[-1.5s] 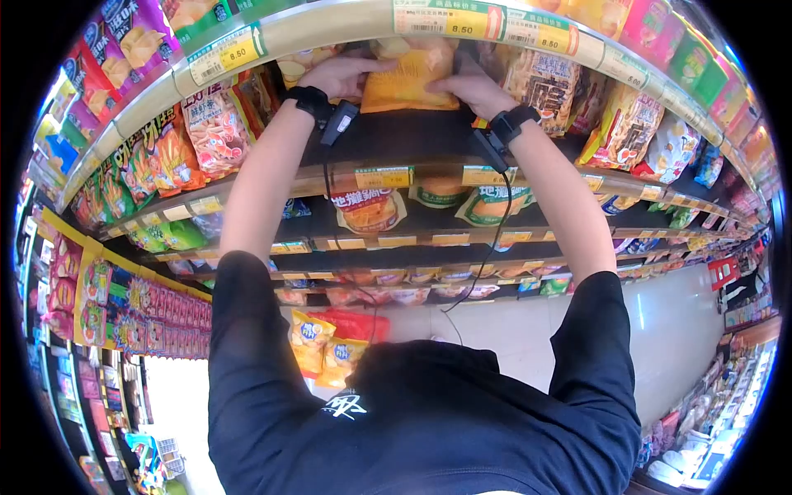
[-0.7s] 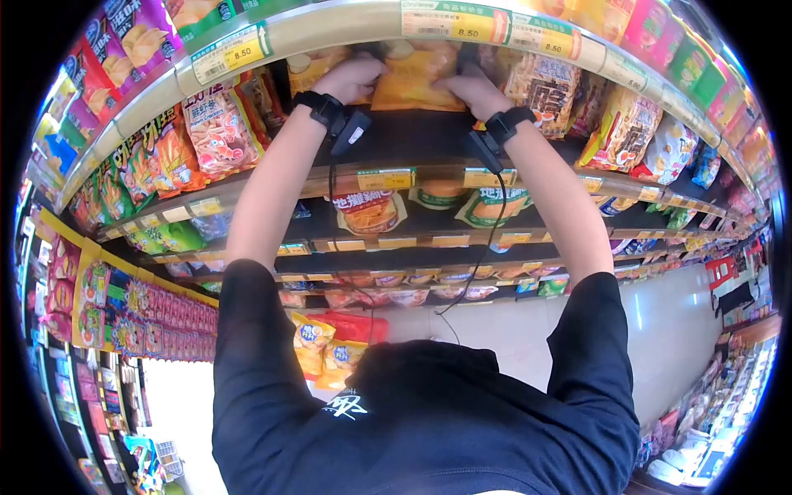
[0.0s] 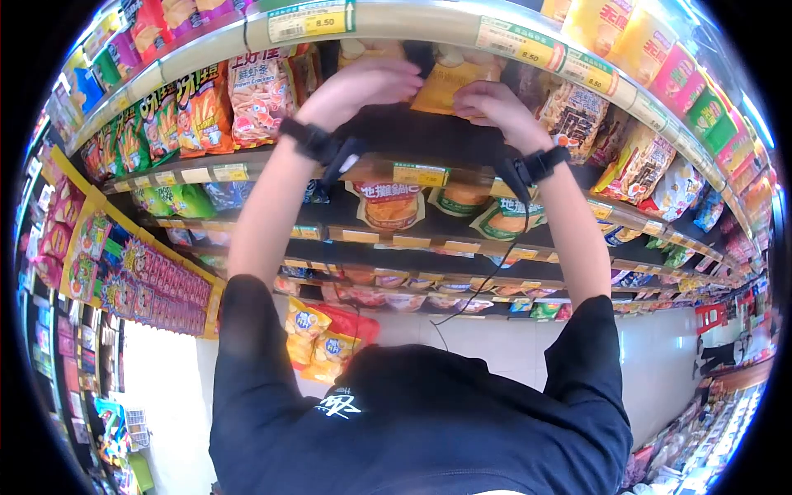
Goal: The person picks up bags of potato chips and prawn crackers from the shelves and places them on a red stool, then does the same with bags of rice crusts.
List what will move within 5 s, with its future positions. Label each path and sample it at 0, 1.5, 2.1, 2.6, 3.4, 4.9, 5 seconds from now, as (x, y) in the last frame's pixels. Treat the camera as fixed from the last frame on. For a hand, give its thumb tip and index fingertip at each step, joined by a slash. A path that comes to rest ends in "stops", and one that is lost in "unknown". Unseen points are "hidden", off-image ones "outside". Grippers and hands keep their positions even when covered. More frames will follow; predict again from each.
yellow potato chip bag: (369, 53) (372, 69) (377, 74) (378, 127) (474, 313) (327, 394) (329, 386)
left hand: (403, 73)/(419, 70) (363, 76)/(365, 71) (350, 96)/(336, 88) (342, 180)/(348, 168) (396, 338)/(402, 324) (291, 404)/(294, 400) (293, 394)/(295, 392)
right hand: (462, 94)/(457, 94) (396, 28)/(402, 20) (412, 15)/(410, 20) (457, 83)/(450, 86) (553, 297)/(557, 284) (377, 369)/(381, 365) (375, 364)/(380, 361)

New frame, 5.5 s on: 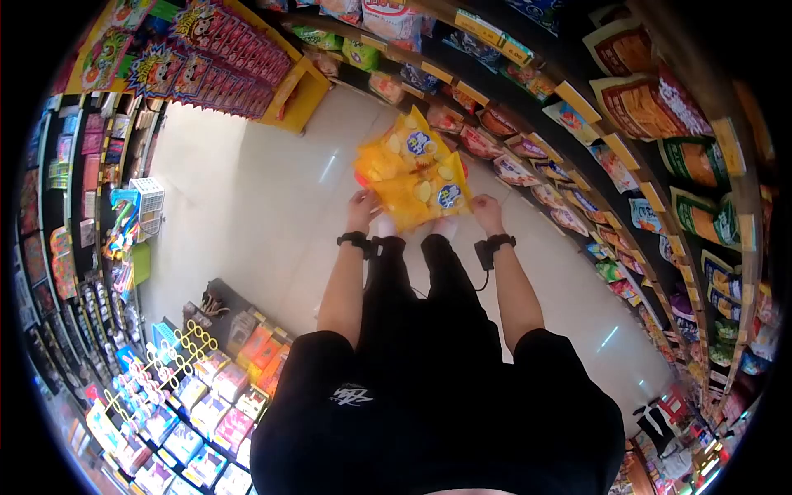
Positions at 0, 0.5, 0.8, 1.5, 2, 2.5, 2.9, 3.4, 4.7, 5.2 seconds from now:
yellow potato chip bag: (422, 194) (424, 192) (423, 198) (429, 190) (521, 186) (687, 186) hidden hidden hidden hidden
left hand: (373, 188)/(373, 187) (375, 183)/(375, 179) (374, 186)/(376, 182) (373, 179)/(376, 178) (397, 174)/(400, 173) (548, 176)/(544, 179) (714, 140)/(704, 143) unknown
right hand: (472, 198)/(474, 198) (465, 198)/(466, 195) (464, 201)/(464, 196) (483, 200)/(484, 195) (616, 251)/(622, 244) unknown

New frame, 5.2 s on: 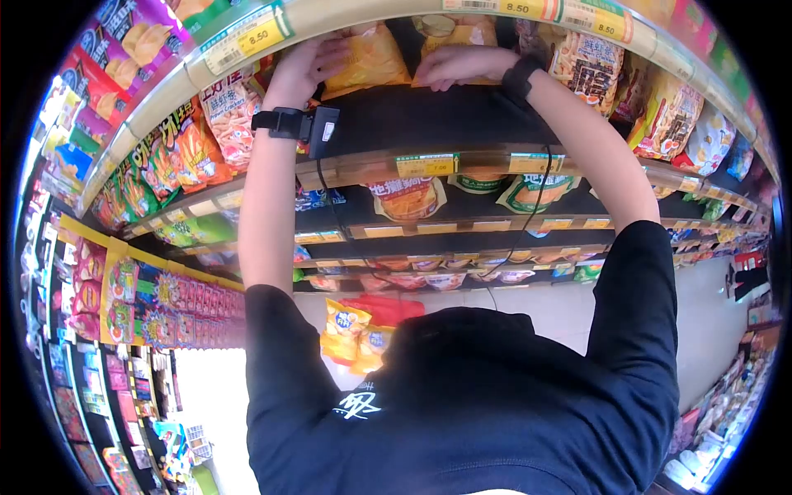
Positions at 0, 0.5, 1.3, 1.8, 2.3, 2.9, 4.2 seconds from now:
yellow potato chip bag: (374, 346) (374, 346) (374, 346) (374, 346) (374, 346) (374, 346) (389, 361)
left hand: (323, 31)/(339, 32) (382, 212)/(394, 213) (432, 364)/(440, 361) (358, 419)/(366, 414) (335, 417)/(342, 413) (349, 377)/(348, 377) (357, 385)/(359, 384)
right hand: (422, 80)/(424, 80) (451, 174)/(429, 150) (507, 324)/(501, 323) (494, 317)/(488, 319) (407, 348)/(410, 348) (401, 327)/(406, 324) (425, 339)/(427, 339)

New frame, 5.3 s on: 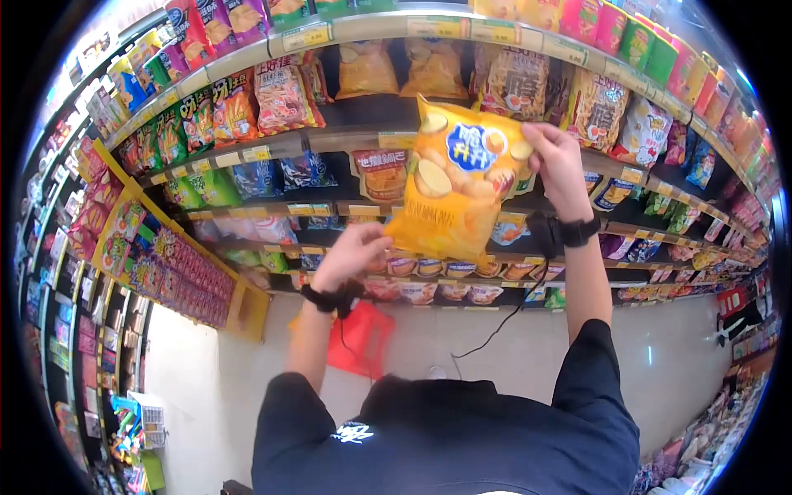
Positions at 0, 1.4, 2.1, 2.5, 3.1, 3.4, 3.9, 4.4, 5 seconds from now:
yellow potato chip bag: (458, 181) (424, 72) (435, 75) (425, 84) stops
left hand: (390, 237)/(391, 241) (401, 104)/(386, 97) (430, 82)/(419, 81) (401, 87)/(389, 77) (344, 288)/(347, 291) (303, 369)/(310, 366) (295, 368)/(303, 367) (290, 362)/(293, 364) (291, 327)/(292, 320)
right hand: (528, 125)/(521, 129) (442, 40)/(444, 38) (462, 72)/(466, 56) (482, 117)/(489, 115) (477, 132)/(481, 131) (433, 228)/(436, 232) (367, 282)/(373, 279) (356, 279)/(359, 279) (338, 301)/(343, 301)

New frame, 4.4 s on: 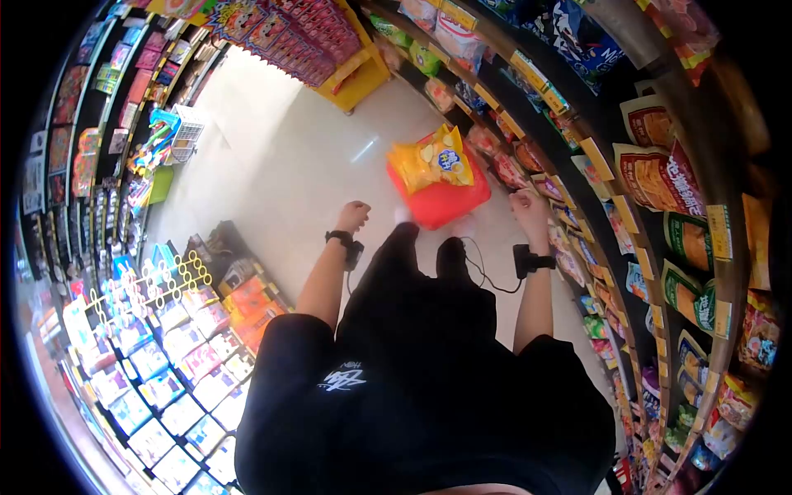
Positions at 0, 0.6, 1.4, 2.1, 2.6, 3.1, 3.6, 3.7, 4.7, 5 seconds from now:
yellow potato chip bag: (433, 160) (434, 165) (491, 154) (762, 168) hidden hidden hidden hidden hidden hidden
left hand: (368, 204)/(370, 206) (395, 149)/(401, 141) (401, 136)/(401, 140) (675, 100)/(662, 92) (703, 80)/(693, 60) (754, 141)/(748, 119) unknown
right hand: (513, 191)/(515, 191) (470, 177)/(473, 177) (585, 181)/(583, 184) unknown

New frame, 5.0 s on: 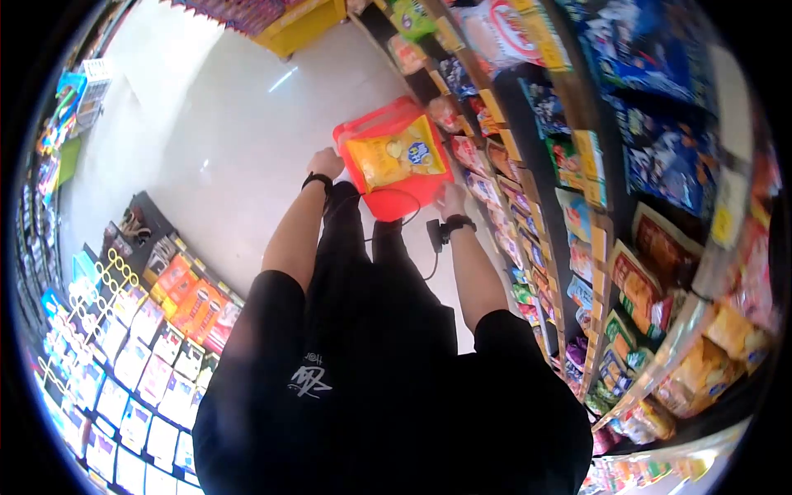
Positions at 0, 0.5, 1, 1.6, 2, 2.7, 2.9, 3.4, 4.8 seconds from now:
yellow potato chip bag: (396, 153) (403, 159) (445, 208) (447, 425) (491, 462) (605, 449) (631, 431) (682, 403) (688, 396)
left hand: (337, 156)/(331, 152) (353, 151)/(351, 146) (359, 182)/(357, 180) (357, 392)/(354, 391) (430, 420)/(432, 420) (564, 422)/(568, 426) (598, 414)/(601, 411) (675, 387)/(678, 382) (672, 385)/(676, 371)
right hand: (442, 177)/(442, 179) (447, 173)/(452, 167) (516, 244)/(515, 238) (497, 443)/(500, 440) (523, 490)/(525, 487) (626, 468)/(629, 461) (654, 448)/(658, 439) (696, 426)/(702, 424) (655, 396)/(661, 396)

